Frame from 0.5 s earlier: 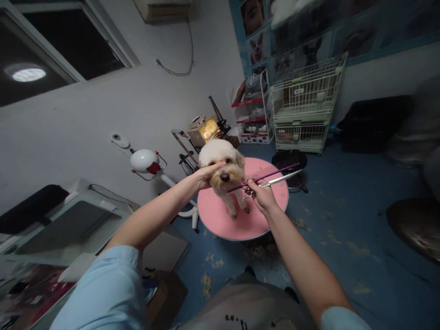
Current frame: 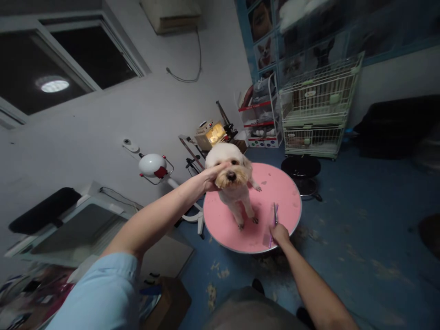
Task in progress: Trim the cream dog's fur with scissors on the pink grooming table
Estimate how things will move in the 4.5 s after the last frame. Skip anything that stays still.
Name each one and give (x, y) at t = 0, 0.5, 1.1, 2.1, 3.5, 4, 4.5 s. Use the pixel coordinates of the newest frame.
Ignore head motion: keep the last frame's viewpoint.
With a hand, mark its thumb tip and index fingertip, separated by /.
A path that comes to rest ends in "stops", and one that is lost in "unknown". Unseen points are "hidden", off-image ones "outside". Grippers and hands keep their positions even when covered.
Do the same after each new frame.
cream dog: (232, 175) (233, 178) (230, 182) (228, 182) stops
silver grooming scissors: (276, 218) (213, 229) (210, 225) (208, 224) (205, 234) (196, 222) (197, 227)
left hand: (228, 165)/(234, 167) (236, 172)/(238, 172) (230, 178)/(234, 178) (226, 177)/(230, 176) (213, 176)/(218, 179) unknown
right hand: (268, 220)/(271, 223) (203, 246)/(206, 233) (198, 242)/(198, 235) (199, 243)/(197, 236) (187, 262)/(191, 248) (182, 240)/(185, 231) (175, 249)/(184, 236)

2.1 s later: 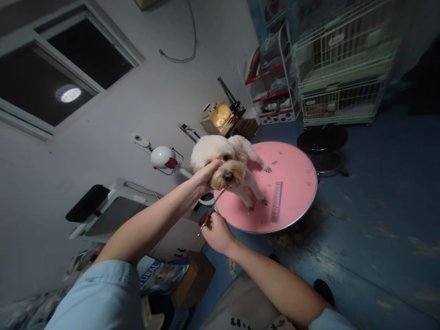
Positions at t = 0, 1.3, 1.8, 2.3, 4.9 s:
silver grooming scissors: (212, 209) (208, 218) (198, 208) (197, 213) (250, 209)
left hand: (223, 162)/(228, 160) (211, 162)/(217, 164) unknown
right hand: (203, 226)/(202, 220) (192, 243)/(196, 231) (186, 225)/(188, 216) (176, 233)/(185, 222) (236, 218)/(239, 221)

